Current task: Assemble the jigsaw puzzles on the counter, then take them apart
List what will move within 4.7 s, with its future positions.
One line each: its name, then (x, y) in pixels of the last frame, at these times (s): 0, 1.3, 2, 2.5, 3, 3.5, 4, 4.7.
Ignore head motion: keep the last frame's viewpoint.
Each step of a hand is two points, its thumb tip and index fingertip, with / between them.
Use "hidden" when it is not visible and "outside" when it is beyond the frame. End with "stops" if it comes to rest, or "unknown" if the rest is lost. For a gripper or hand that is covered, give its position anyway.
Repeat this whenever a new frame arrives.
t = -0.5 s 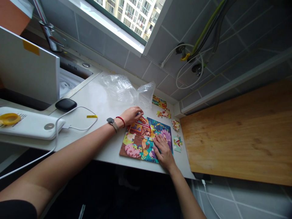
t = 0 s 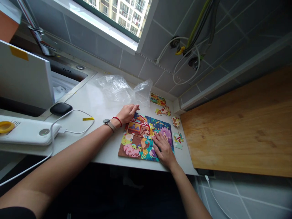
mint and red barn-roof puzzle piece: (179, 139) (180, 140) (179, 136) (149, 118) (146, 117) (145, 117) (137, 114) (131, 115)
left hand: (139, 105)/(139, 111) (142, 107)/(143, 113) (125, 92)/(134, 102) (134, 97)/(138, 106) (144, 113)/(145, 115) (143, 113)/(144, 114) (140, 111)/(138, 110) (135, 111)/(132, 111)
right hand: (154, 146)/(151, 136) (176, 143)/(181, 139) (179, 132)/(179, 134) (152, 117)/(151, 115) (152, 116)/(151, 115) (153, 116)/(152, 116) (151, 117)/(149, 112) (143, 125)/(142, 118)

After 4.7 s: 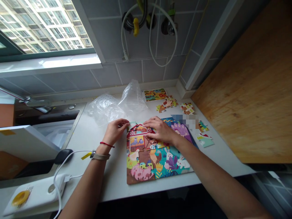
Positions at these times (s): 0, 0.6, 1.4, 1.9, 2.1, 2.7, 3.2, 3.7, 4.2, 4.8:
farmer puzzle piece: (203, 127) (203, 127) (203, 127) (203, 127) (202, 126) (200, 124) (173, 138) (155, 150) (154, 151) (152, 150)
left hand: (130, 124)/(129, 124) (131, 125)/(131, 125) (135, 125)/(135, 124) (133, 122)/(134, 123) (133, 122)/(135, 123) (135, 124)/(138, 124) (142, 130)/(143, 128) (152, 146)/(153, 136) (151, 143)/(152, 136) (146, 135)/(152, 134)
right hand: (145, 135)/(140, 128) (145, 141)/(140, 131) (145, 141)/(142, 134) (149, 138)/(145, 127) (176, 127)/(173, 122) (198, 130)/(201, 124) (181, 148)/(173, 136) (164, 160)/(155, 153) (161, 161)/(156, 154) (162, 166)/(155, 149)

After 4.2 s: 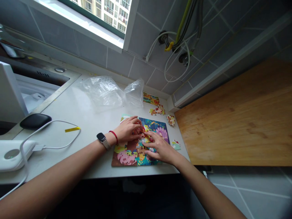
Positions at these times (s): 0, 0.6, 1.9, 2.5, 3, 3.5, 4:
pale green sky puzzle piece: (177, 145) (177, 145) (178, 147) (169, 138) (147, 139) (138, 141) (137, 143)
left hand: (141, 136)/(143, 131) (139, 128)/(143, 129) (135, 121)/(141, 122) (139, 123)/(142, 123) (138, 119)/(141, 120) stops
right hand: (145, 152)/(142, 146) (145, 156)/(143, 142) (176, 150)/(175, 142) (172, 135)/(173, 134) (151, 140)/(151, 134) (141, 141)/(143, 143) (140, 144)/(141, 144)

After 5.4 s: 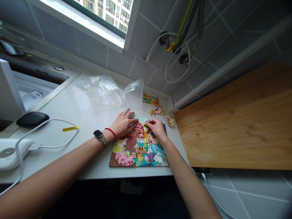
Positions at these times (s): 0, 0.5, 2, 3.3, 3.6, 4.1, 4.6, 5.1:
brown fence corner puzzle piece: hidden hidden (144, 121) (146, 122) (149, 119) (152, 120) (171, 119) (172, 157)
left hand: (136, 124)/(138, 121) (136, 124)/(138, 121) (142, 123)/(143, 114) (137, 112)/(133, 108) (135, 111)/(129, 102) (136, 112)/(132, 106) (138, 115)/(135, 109) (139, 115)/(135, 109)
right hand: (144, 122)/(146, 123) (144, 123)/(143, 121) (140, 127)/(143, 114) (145, 121)/(146, 120) (149, 120)/(150, 120) (154, 118)/(153, 119) (173, 118)/(173, 117) (173, 154)/(170, 152)

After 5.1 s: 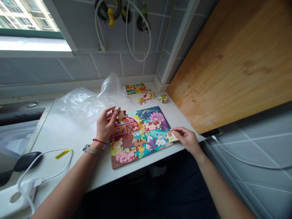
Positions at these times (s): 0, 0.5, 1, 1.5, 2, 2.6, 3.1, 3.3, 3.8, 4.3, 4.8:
cream and brown cow puzzle piece: (121, 114) (121, 115) (121, 115) (121, 115) (126, 116) (131, 124) (135, 125) (140, 126) (173, 114) (174, 114) (174, 120)
brown and yellow patterned puzzle piece: hidden hidden hidden hidden hidden hidden hidden (128, 124) (123, 113) (123, 119) (124, 123)
left hand: (119, 113)/(116, 107) (119, 113)/(115, 108) (120, 113)/(116, 108) (119, 113)/(116, 108) (124, 117)/(122, 110) (130, 128)/(132, 118) (132, 128)/(131, 122) (129, 123)/(130, 120) (121, 115)/(122, 108) (122, 117)/(125, 111) (125, 120)/(129, 115)
right hand: (173, 132)/(171, 131) (174, 133)/(172, 131) (178, 145)/(172, 141) (178, 143)/(173, 141) (175, 143)/(170, 142) (139, 133)/(136, 127) (138, 130)/(141, 123) (142, 125)/(144, 121) (172, 110)/(172, 108) (173, 121)/(173, 114) (175, 119)/(173, 115)

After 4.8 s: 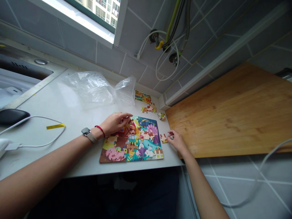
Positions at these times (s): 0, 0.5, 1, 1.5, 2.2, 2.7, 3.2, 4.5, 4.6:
cream and brown cow puzzle piece: (165, 138) (166, 139) (166, 139) (164, 138) (147, 137) (144, 144) (149, 143) stops
right hand: (166, 138)/(166, 133) (163, 145)/(165, 139) (163, 143)/(165, 138) (167, 144)/(165, 136) (153, 149)/(146, 140) (148, 150)/(141, 141) (154, 148)/(148, 141) (153, 149)/(152, 142) (153, 149)/(153, 142)

